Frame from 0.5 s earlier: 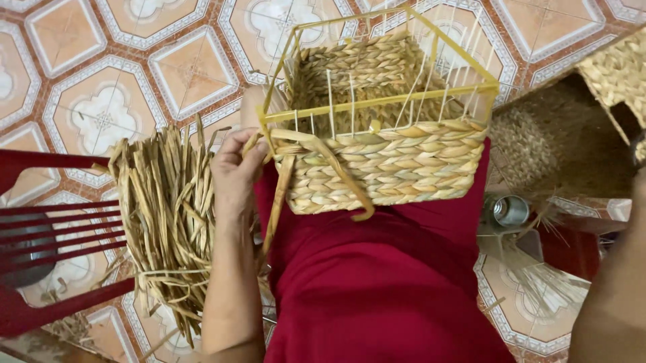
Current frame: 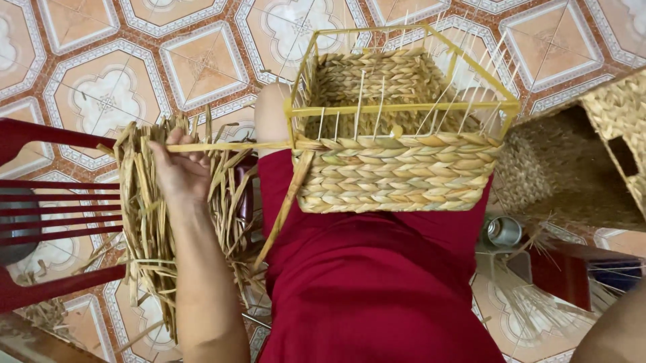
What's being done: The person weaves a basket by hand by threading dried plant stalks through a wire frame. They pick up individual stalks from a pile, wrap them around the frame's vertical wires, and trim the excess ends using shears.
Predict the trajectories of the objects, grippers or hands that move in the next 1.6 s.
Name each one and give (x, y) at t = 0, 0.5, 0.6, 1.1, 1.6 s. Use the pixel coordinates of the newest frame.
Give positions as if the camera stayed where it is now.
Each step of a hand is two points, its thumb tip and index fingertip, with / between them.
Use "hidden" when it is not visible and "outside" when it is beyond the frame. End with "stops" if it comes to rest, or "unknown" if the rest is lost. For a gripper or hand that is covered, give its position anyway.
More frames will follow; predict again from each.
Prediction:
black-handled metal shears: hidden (604, 218) (490, 193) (411, 167) (413, 165)
dried plant stalk: (224, 147) (240, 151) (235, 153) (213, 165) (213, 165)
left hand: (148, 143)/(182, 133) (264, 143)/(258, 129) (317, 133)/(307, 106) (354, 123)/(348, 117) (351, 104)/(340, 111)

